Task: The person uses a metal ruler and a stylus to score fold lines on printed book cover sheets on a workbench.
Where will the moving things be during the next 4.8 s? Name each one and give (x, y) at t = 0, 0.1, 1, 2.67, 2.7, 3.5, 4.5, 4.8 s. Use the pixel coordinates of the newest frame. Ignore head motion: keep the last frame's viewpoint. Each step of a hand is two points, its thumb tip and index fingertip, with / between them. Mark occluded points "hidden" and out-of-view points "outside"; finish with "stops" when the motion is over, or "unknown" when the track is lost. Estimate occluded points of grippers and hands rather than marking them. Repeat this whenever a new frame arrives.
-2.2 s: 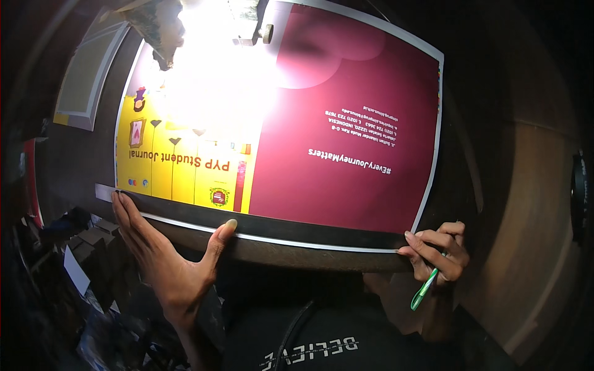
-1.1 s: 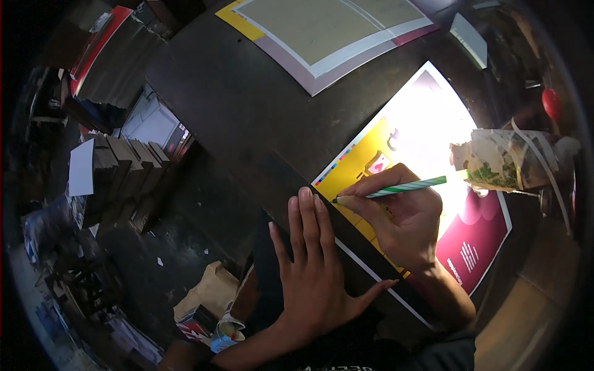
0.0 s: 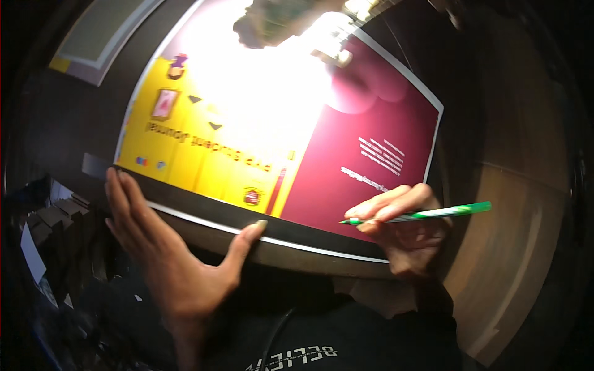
long metal ruler: (278, 232) (269, 231) (261, 230) (265, 227) (261, 226) (272, 218) (305, 247) (275, 207)
green striped pen: (422, 215) (399, 218) (396, 222) (381, 237) (389, 240) (390, 239) (383, 229) (396, 236)
left hand: (232, 226)/(124, 166) (221, 227)/(122, 172) (220, 224)/(129, 170) (230, 222)/(120, 181) (226, 223)/(119, 182) (237, 215)/(138, 168) (340, 315)/(283, 216) outside/(371, 355)
right hand: (360, 229)/(381, 215) (344, 236)/(362, 223) (343, 232)/(363, 219) (341, 239)/(340, 235) (352, 242)/(352, 238) (367, 230)/(360, 237) (364, 250)/(383, 225) (384, 235)/(392, 234)

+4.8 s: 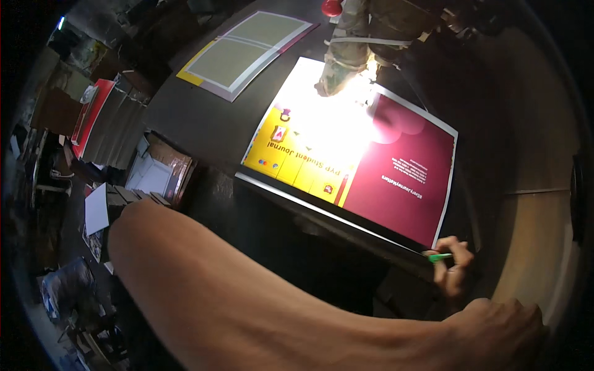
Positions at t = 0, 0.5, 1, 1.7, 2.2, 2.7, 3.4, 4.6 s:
maroon and yellow printed cover sheet: (357, 148) (380, 156) (346, 169) (342, 178) (346, 189) (337, 202) (338, 201) (346, 202)
long metal ruler: (348, 217) (450, 131) (454, 137) (450, 157) (413, 171) (412, 206) (417, 207) (411, 205)
green striped pen: (443, 256) (514, 223) (483, 219) (517, 258) (493, 230) (499, 245) (501, 252) (491, 246)
left hand: (390, 358)/(398, 306) (381, 172)/(377, 134) (326, 206)/(296, 170) (335, 212)/(361, 194) (361, 259)/(387, 198) (366, 309)/(399, 290) (332, 200)/(320, 162) (307, 197)/(301, 154)
right hand: (432, 255)/(439, 253) (508, 216)/(508, 219) (477, 217)/(487, 218) (510, 246)/(507, 261) (478, 218)/(487, 235) (488, 232)/(496, 250) (488, 247)/(499, 249) (473, 247)/(492, 240)

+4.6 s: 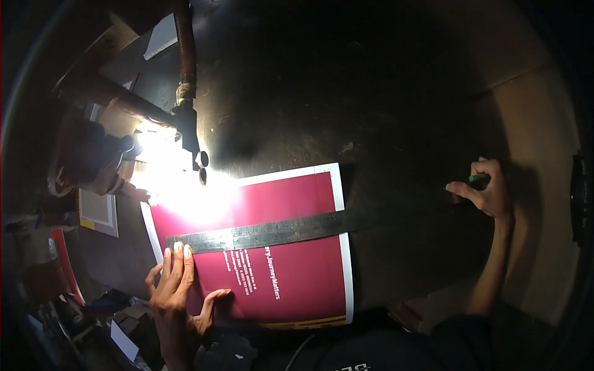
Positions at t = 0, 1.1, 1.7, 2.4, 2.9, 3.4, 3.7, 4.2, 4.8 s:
maroon and yellow printed cover sheet: (255, 274) (254, 270) (245, 190) (257, 178) (257, 178) (257, 178) (257, 178) (258, 183) (256, 233)
long metal ruler: (334, 223) (357, 210) (388, 227) (371, 251) (373, 252) (351, 273) (350, 274) (356, 169) (374, 118)
green striped pen: (477, 179) (509, 193) (514, 201) (505, 189) (501, 198) (496, 208) (497, 208) (488, 173) (473, 135)
left hand: (219, 290)/(184, 255) (281, 309)/(268, 269) (256, 331)/(246, 318) (241, 307)/(231, 302) (239, 305)/(227, 295) (210, 314)/(202, 307) (203, 317)/(200, 306) (277, 250)/(252, 226) (280, 326)/(266, 281)
right hand: (454, 191)/(475, 170) (489, 197)/(502, 186) (500, 204)/(511, 196) (489, 195)/(503, 188) (491, 200)/(504, 187) (471, 220)/(490, 200) (471, 220)/(490, 197) (495, 199)/(506, 190) (455, 136)/(460, 131)

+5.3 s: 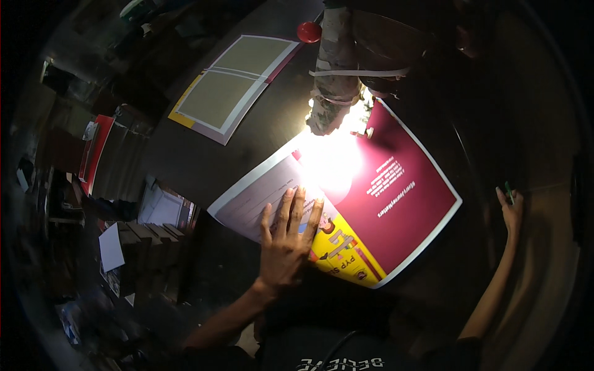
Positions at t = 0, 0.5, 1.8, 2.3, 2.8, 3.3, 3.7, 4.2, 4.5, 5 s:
maroon and yellow printed cover sheet: (334, 202) (341, 210) (355, 215) stops
long metal ruler: (464, 148) (464, 155) (353, 234) (358, 239) (365, 248) (358, 246) (360, 247) (371, 240) (352, 229) (332, 213)
green striped pen: (510, 193) (493, 289) (423, 299) (427, 299) (438, 314) (434, 312) (434, 313) (459, 298) (404, 207) (345, 160)
left hand: (319, 240)/(315, 202) (323, 217)/(279, 171) (337, 231)/(279, 182) (324, 229)/(278, 172) (318, 232)/(275, 175) (310, 227)/(270, 173) (312, 229)/(274, 172) (341, 242)/(285, 174) (348, 240)/(275, 179) (355, 231)/(286, 186)
right hand: (500, 190)/(508, 194) (480, 265)/(483, 261) (404, 280)/(412, 263) (399, 288)/(410, 267) (413, 298)/(426, 283) (410, 294)/(421, 282) (408, 295)/(420, 283) (435, 283)/(440, 275) (430, 185)/(400, 200) (313, 183)/(315, 170)

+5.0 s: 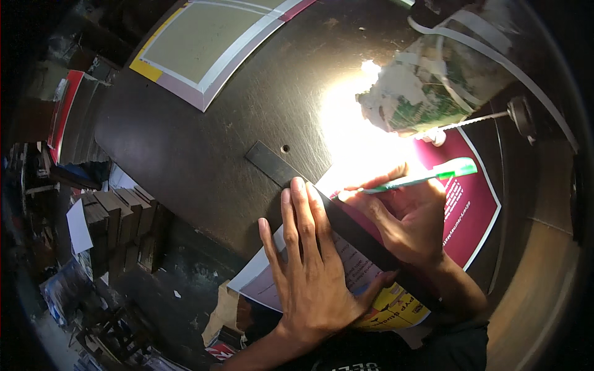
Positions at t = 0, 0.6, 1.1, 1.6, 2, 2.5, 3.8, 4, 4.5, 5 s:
long metal ruler: (371, 246) (358, 232) (378, 257) (371, 266) (343, 267) hidden (359, 267) (383, 269) (386, 266) (383, 261)
green striped pen: (408, 181) (410, 192) (470, 195) (478, 291) (477, 297) (474, 302) (476, 294) (503, 285) (384, 184) (379, 178)
left hand: (392, 268)/(308, 194) (390, 268)/(312, 196) (387, 273)/(308, 195) (345, 250)/(300, 170) (334, 247)/(294, 170) unknown
right hand: (354, 201)/(360, 181) (353, 202)/(363, 192) (429, 211)/(444, 197) (446, 298)/(456, 292) (445, 300)/(456, 294) (437, 302)/(455, 296) (446, 296)/(464, 292) (496, 284)/(496, 271) (341, 192)/(331, 172) (338, 186)/(330, 173)

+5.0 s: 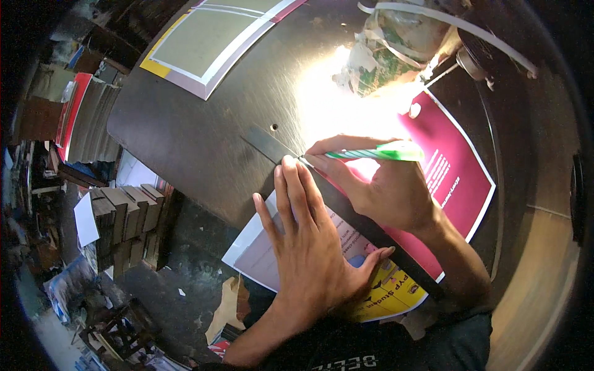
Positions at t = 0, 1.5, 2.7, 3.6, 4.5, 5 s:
maroon and yellow printed cover sheet: (371, 213) (371, 213) (369, 206) (393, 178) (385, 178) (385, 178)
long metal ruler: (371, 232) (384, 238) (387, 268) (521, 232) hidden hidden
green striped pen: (364, 154) (298, 107) (430, 300) (438, 336) (441, 323) (521, 215)
book cover with grey boards: (213, 32) (213, 32) (213, 32) (213, 32) (199, 44) (199, 51)
left hand: (382, 246)/(299, 168) (375, 244)/(295, 162) (366, 283)/(305, 233) (302, 188)/(295, 145) (191, 133)/(180, 116) (228, 78)/(213, 51)
right hand: (325, 162)/(318, 150) (302, 150)/(298, 139) (431, 302)/(445, 295) (430, 349)/(428, 338) (435, 319)/(437, 305) (505, 204)/(508, 209)

